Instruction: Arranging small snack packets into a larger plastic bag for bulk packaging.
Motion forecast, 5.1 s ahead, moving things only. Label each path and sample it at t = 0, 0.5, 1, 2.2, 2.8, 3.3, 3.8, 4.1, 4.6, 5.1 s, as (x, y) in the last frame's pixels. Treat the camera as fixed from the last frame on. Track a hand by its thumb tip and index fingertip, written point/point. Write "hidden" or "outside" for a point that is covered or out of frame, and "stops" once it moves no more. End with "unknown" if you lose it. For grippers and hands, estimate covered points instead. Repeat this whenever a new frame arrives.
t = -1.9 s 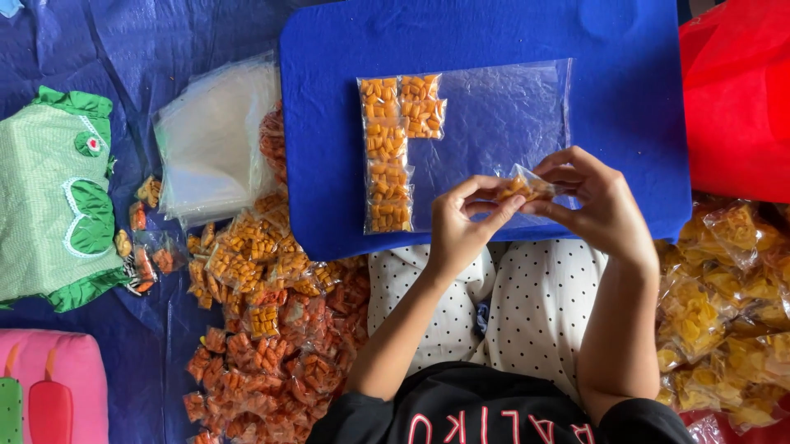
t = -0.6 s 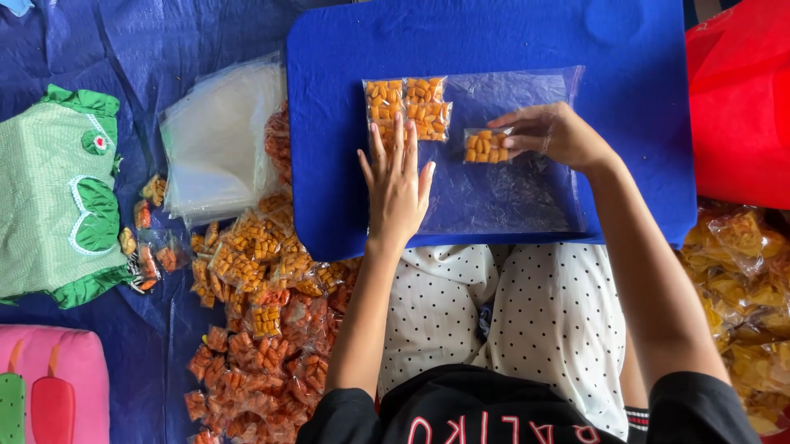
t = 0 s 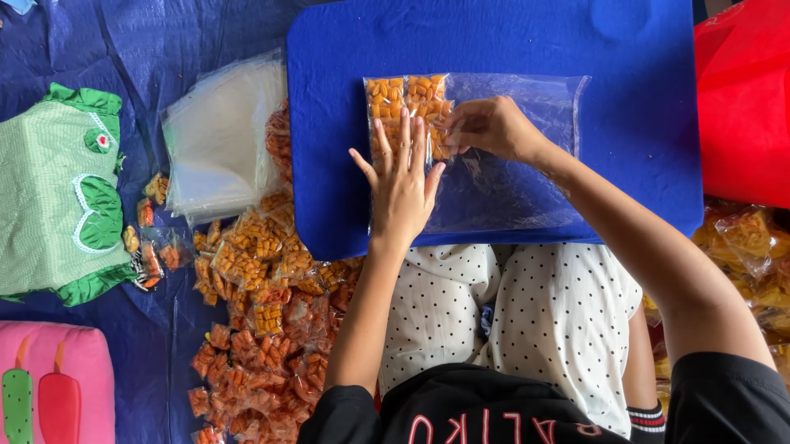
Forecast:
left hand: (445, 159)/(422, 116) (459, 165)/(429, 119) (460, 166)/(435, 121) (458, 160)/(429, 117) (463, 163)/(435, 119) (466, 165)/(434, 120) stops
right hand: (451, 141)/(445, 128) (444, 132)/(442, 117) (454, 149)/(446, 136) (445, 148)/(438, 142) (454, 141)/(449, 132) (458, 130)/(442, 108) (458, 125)/(447, 105) (459, 128)/(449, 113) (450, 144)/(449, 120) (446, 143)/(448, 120)

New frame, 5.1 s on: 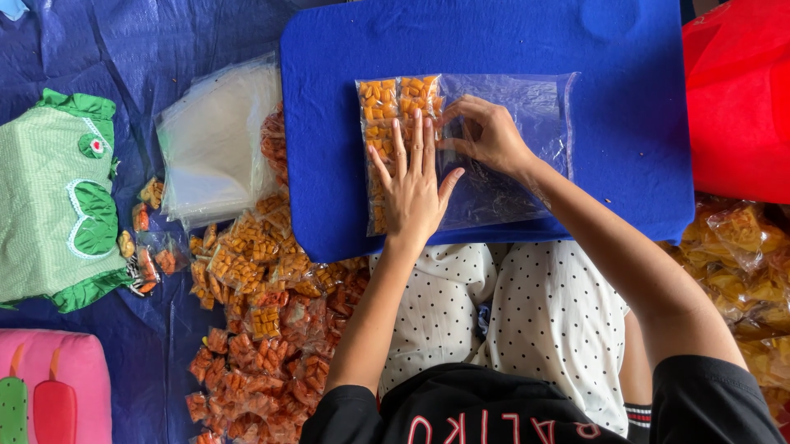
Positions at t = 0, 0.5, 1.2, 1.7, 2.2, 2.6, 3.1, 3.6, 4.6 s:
small orange snack packet: hidden hidden hidden hidden hidden (302, 283) (444, 200) (493, 152) (488, 148)
small orange snack packet: hidden hidden hidden hidden hidden hidden (450, 207) (477, 170) (492, 189)
small orange snack packet: hidden hidden hidden hidden hidden hidden (464, 215) (530, 176) (516, 185)
left hand: (465, 167)/(431, 120) (465, 168)/(434, 121) (468, 170)/(434, 121) (292, 213)/(255, 206) (315, 270)/(304, 258) (298, 287)/(304, 276) (446, 197)/(459, 185) (484, 175)/(487, 158) (497, 197)/(491, 183)
right hand: (439, 144)/(441, 122) (442, 147)/(442, 112) (467, 143)/(460, 131) (650, 139)/(651, 130) (683, 121)/(692, 117) (630, 110)/(639, 104) (473, 210)/(468, 149) (524, 178)/(534, 141) (514, 190)/(518, 178)

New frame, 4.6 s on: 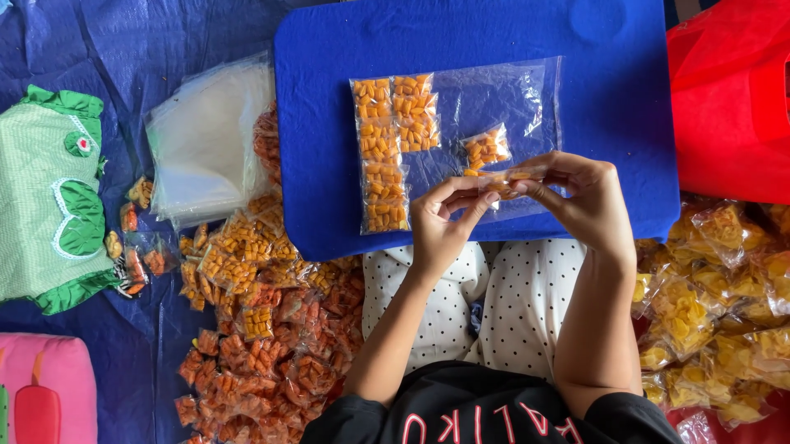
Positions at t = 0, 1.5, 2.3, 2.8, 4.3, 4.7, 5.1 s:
small orange snack packet: (486, 147) (486, 147) (491, 144) (494, 163) (507, 186) (504, 206) (498, 214)
small orange snack packet: (491, 187) (480, 186) (590, 147) (599, 152) stops
small orange snack packet: (516, 184) (598, 113) (611, 138) stops
left hand: (497, 196)/(490, 182) (493, 190)/(464, 155) (493, 171)/(488, 132) (490, 180)/(492, 141) (515, 192)/(508, 175) (503, 204)/(508, 189) (496, 196)/(500, 199)
right hand: (513, 188)/(517, 177) (614, 117)/(625, 110) (603, 145)/(607, 137) (579, 141)/(608, 111) (518, 201)/(516, 169) (516, 199)/(516, 182) (507, 207)/(511, 205)

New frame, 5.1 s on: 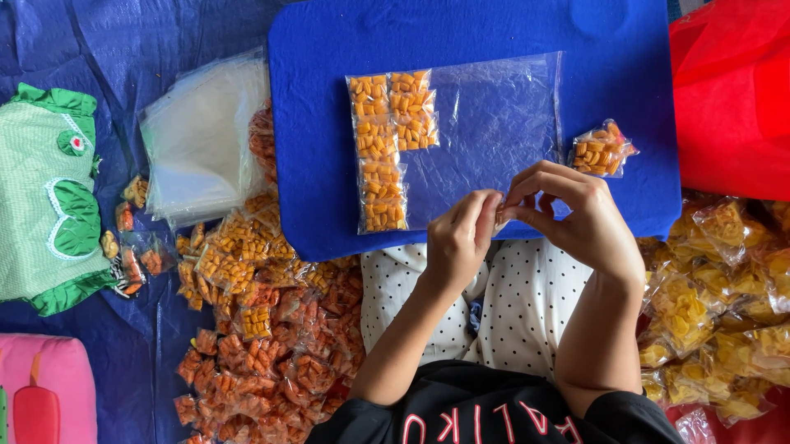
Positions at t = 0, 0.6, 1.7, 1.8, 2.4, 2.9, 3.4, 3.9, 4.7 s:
small orange snack packet: (499, 216) (486, 213) (504, 202) (498, 201) (505, 207) (508, 222) (514, 249) (523, 276) (530, 262)
left hand: (496, 197)/(500, 200) (466, 180)/(486, 197) (511, 220)/(500, 181) (508, 219)/(493, 181) (495, 194)/(491, 184) (486, 214)/(486, 201) (485, 243)/(490, 233) (490, 281)/(493, 273) (491, 273)/(503, 269)
right hand: (508, 208)/(512, 206) (497, 226)/(497, 198) (542, 173)/(527, 144) (563, 168)/(551, 113) (529, 193)/(533, 189) (531, 203)/(540, 189) (547, 239)/(552, 228) (567, 267)/(565, 262) (529, 287)/(560, 210)

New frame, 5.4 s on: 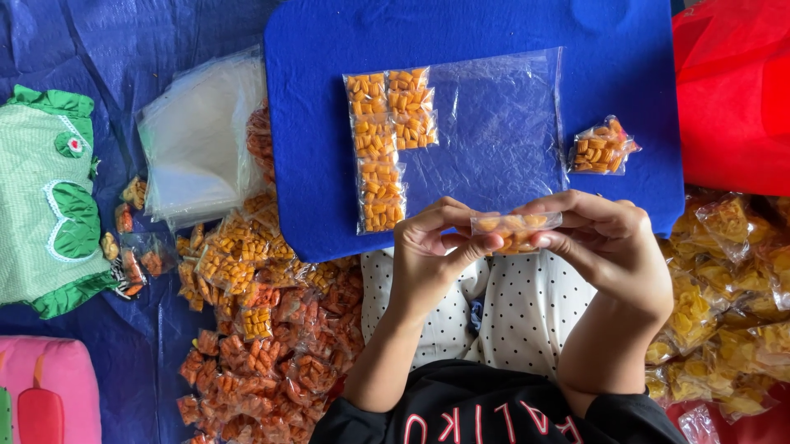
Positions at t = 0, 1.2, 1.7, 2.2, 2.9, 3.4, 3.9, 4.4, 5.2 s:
small orange snack packet: (513, 231) (509, 210) (497, 202) (572, 131) (547, 146) (483, 142) (434, 146) (424, 150) (419, 149)
left hand: (499, 247)/(489, 230) (505, 236)/(493, 203) (491, 216)/(487, 176) (516, 193)/(481, 149) (548, 203)/(528, 161) (497, 184)/(470, 142) (436, 168)/(413, 127) (458, 180)/(419, 132) (467, 189)/(429, 136)
right hand: (536, 245)/(527, 216) (518, 230)/(518, 201) (556, 176)/(534, 168) (584, 133)/(590, 127) (556, 149)/(566, 128) (472, 153)/(466, 136) (446, 150)/(440, 120) (442, 152)/(444, 130) (580, 54)/(516, 49)

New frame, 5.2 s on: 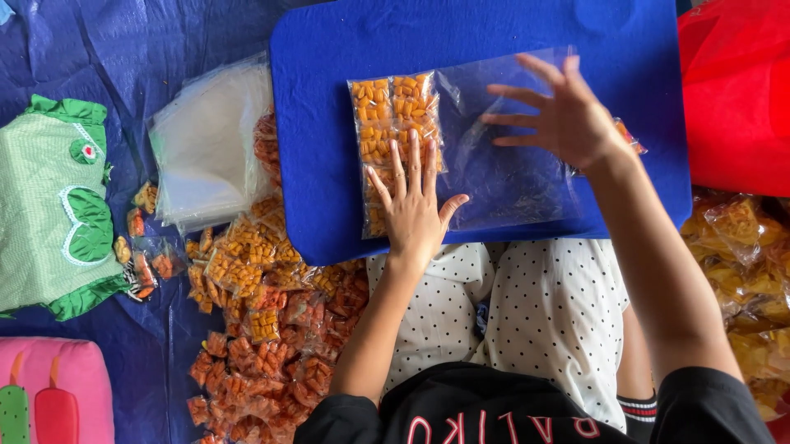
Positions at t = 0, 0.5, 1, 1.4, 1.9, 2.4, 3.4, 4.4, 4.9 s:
small orange snack packet: (601, 154) (602, 153) (548, 186) (504, 198) (496, 215) (593, 118) (462, 174) (432, 178) (424, 180)
left hand: (469, 193)/(431, 141) (472, 189)/(437, 138) (533, 231)/(512, 174) (495, 204)/(487, 198) (484, 209)/(478, 199) (481, 195)/(458, 168) (421, 189)/(408, 152) (477, 215)/(433, 169) (481, 217)/(433, 169)
right hand: (576, 58)/(515, 55) (605, 174)/(627, 130) (556, 185)/(568, 146) (509, 216)/(515, 171) (511, 209)/(511, 197) (550, 155)/(553, 138) (482, 166)/(469, 154) (448, 166)/(443, 165) (520, 138)/(512, 129)

